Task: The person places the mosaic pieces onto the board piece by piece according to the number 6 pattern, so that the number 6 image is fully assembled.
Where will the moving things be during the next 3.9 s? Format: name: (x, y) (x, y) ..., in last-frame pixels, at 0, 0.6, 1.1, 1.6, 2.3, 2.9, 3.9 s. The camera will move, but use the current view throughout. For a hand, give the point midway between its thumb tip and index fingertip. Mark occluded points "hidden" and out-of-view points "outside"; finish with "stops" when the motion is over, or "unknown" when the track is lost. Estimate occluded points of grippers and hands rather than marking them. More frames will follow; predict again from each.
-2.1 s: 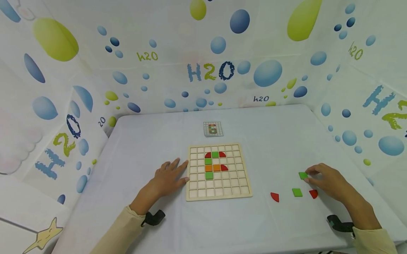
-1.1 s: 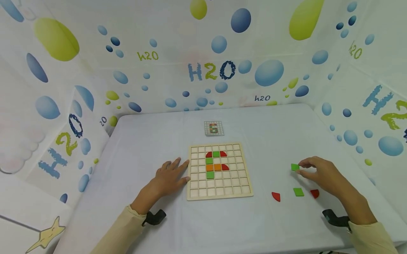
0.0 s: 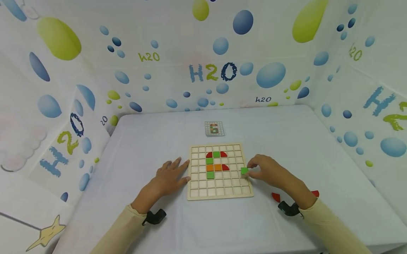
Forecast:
green square tile: (245, 171) (231, 174) (227, 174) stops
right hand: (242, 173) (228, 177) (225, 177) (224, 177) (224, 177) (246, 174) (268, 197)

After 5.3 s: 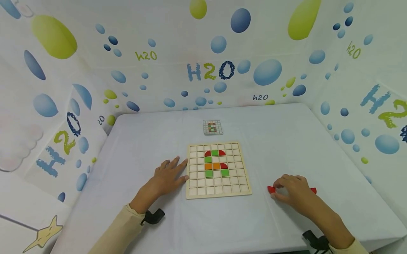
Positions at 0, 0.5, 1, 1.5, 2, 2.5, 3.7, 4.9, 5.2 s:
red quarter-circle tile: (272, 190) (251, 179) (232, 175) (215, 180) (210, 182) stops
right hand: (268, 193) (248, 182) (229, 178) (211, 183) (207, 186) (206, 185) (210, 184) (282, 178) (287, 186)

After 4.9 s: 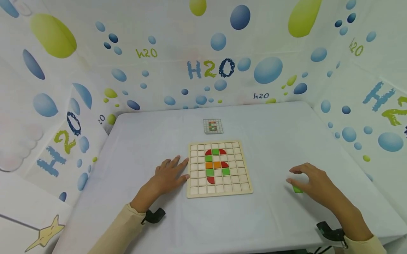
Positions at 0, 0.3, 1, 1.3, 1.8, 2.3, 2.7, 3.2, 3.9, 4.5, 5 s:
green square tile: (297, 189) (297, 189) (297, 189) (297, 188) (294, 187) (280, 181) (263, 172) (244, 170) (225, 177) (218, 180) (218, 180)
right hand: (283, 176) (288, 184) (292, 190) (291, 190) (289, 189) (275, 183) (259, 174) (239, 172) (218, 179) (213, 182) (214, 183)

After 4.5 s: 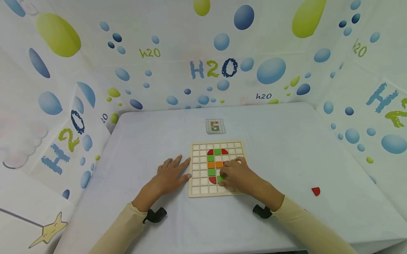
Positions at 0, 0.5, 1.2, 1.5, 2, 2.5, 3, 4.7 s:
right hand: (215, 182) (215, 183) (240, 170) (258, 165) (290, 167) (311, 179) (312, 189) (314, 191)

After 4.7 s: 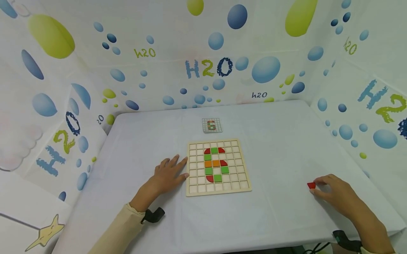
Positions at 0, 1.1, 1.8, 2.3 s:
red quarter-circle tile: (312, 186) (280, 178) (249, 176) hidden
right hand: (309, 187) (276, 179) (246, 178) unknown

